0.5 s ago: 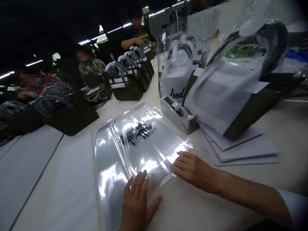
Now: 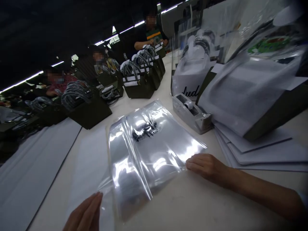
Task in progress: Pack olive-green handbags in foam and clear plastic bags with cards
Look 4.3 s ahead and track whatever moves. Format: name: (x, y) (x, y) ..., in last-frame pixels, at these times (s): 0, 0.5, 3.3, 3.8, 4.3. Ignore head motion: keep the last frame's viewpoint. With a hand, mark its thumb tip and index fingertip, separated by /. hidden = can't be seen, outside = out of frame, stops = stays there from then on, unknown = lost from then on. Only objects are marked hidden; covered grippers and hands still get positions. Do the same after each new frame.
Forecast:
clear plastic bag with logo: (149, 144) (151, 149) (149, 150) (148, 149) (146, 151)
right hand: (191, 166)/(186, 168) (183, 167)/(190, 168) (136, 153)/(133, 136) (137, 148)/(134, 129) (138, 168)/(129, 149)

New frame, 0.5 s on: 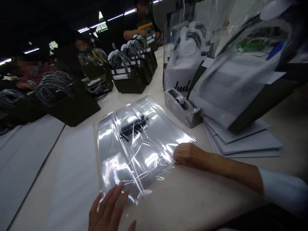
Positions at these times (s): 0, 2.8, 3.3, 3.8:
left hand: (132, 211)/(132, 191) (73, 154)/(78, 146) (108, 143)/(111, 147) (80, 148)/(79, 157)
right hand: (175, 161)/(181, 161) (128, 149)/(124, 132) (129, 144)/(126, 125) (130, 164)/(120, 146)

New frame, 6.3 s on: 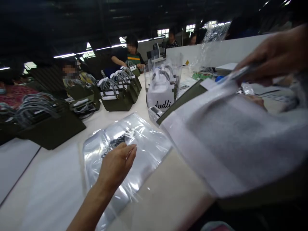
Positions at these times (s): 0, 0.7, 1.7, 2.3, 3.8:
foam-wrapped olive-green handbag: (231, 138) (168, 191) (164, 180) (146, 155) (115, 169)
clear plastic bag with logo: (124, 160) (130, 159) hidden (141, 142) (99, 183)
right hand: (257, 59)/(238, 83) (198, 166)/(201, 174) (197, 163)/(196, 168) (181, 156)/(177, 161) (149, 166)/(149, 169)

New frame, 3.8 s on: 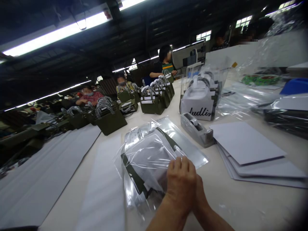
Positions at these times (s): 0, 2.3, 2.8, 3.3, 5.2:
clear plastic bag with logo: (147, 164) (163, 144) (163, 144) (147, 160) hidden
white and brown card: (245, 142) (241, 135) (219, 165) (181, 217) (145, 149)
white and brown card: (260, 164) (260, 164) (260, 164) (260, 164) (240, 136)
right hand: (180, 168)/(180, 171) (236, 158)/(244, 144) unknown

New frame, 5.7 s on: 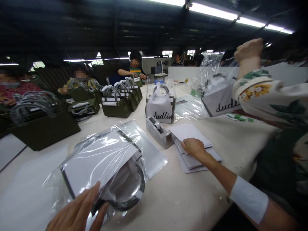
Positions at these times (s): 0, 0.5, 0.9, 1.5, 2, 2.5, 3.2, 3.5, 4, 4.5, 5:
foam-wrapped olive-green handbag: (106, 173) (105, 174) (109, 169) (106, 163) (106, 165) (109, 167) (107, 171) (106, 168) (108, 168) (110, 170) (109, 167)
clear plastic bag with logo: (99, 170) (97, 174) (106, 168) (105, 161) (103, 163) (105, 166) (105, 170) (106, 166) (109, 166) (110, 166) (111, 159)
white and brown card: (100, 164) (103, 163) (103, 159) (98, 149) (98, 150) (101, 155) (99, 157) (97, 155) (99, 156) stops
white and brown card: (191, 137) (188, 169) (183, 218) outside (144, 220) (151, 207) (142, 218) (143, 205) (139, 216) (149, 208) (149, 208)
left hand: (100, 208)/(94, 188) (122, 205)/(127, 203) (123, 200)/(124, 199) (116, 186)/(113, 182) (123, 188)/(119, 187) (128, 195)/(124, 193) (128, 196)/(125, 195) (126, 190)/(123, 187) (126, 196)/(126, 190) (129, 200)/(130, 194) (125, 196)/(126, 189)

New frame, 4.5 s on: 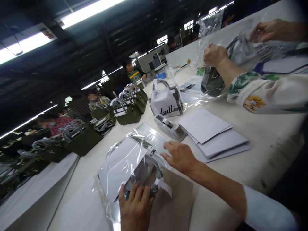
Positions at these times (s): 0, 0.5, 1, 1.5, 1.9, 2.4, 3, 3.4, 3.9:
foam-wrapped olive-green handbag: (129, 172) (128, 170) (127, 166) (130, 164) (128, 160) (128, 161) (126, 164) stops
clear plastic bag with logo: (124, 170) (122, 167) (122, 164) (125, 162) (124, 158) (123, 159) (121, 162) stops
white and brown card: (122, 165) (121, 163) (120, 159) (122, 156) (121, 154) (121, 155) (118, 159) stops
white and brown card: (172, 202) (172, 202) (164, 204) (163, 200) (170, 213) (184, 230) outside outside (158, 192)
left hand: (150, 194)/(151, 190) (145, 192)/(145, 186) (140, 189)/(138, 181) (141, 187)/(136, 179) (140, 185)/(135, 177) (139, 183)/(134, 176) (138, 181)/(134, 175) (138, 182)/(135, 175) (141, 184)/(138, 178)
right hand: (162, 154)/(166, 152) (166, 137)/(165, 137) (178, 195)/(178, 189) (179, 192)/(183, 168) (173, 193)/(175, 163) outside/(154, 197) (181, 223)/(167, 205) (173, 187)/(171, 187) (178, 175)/(179, 174)

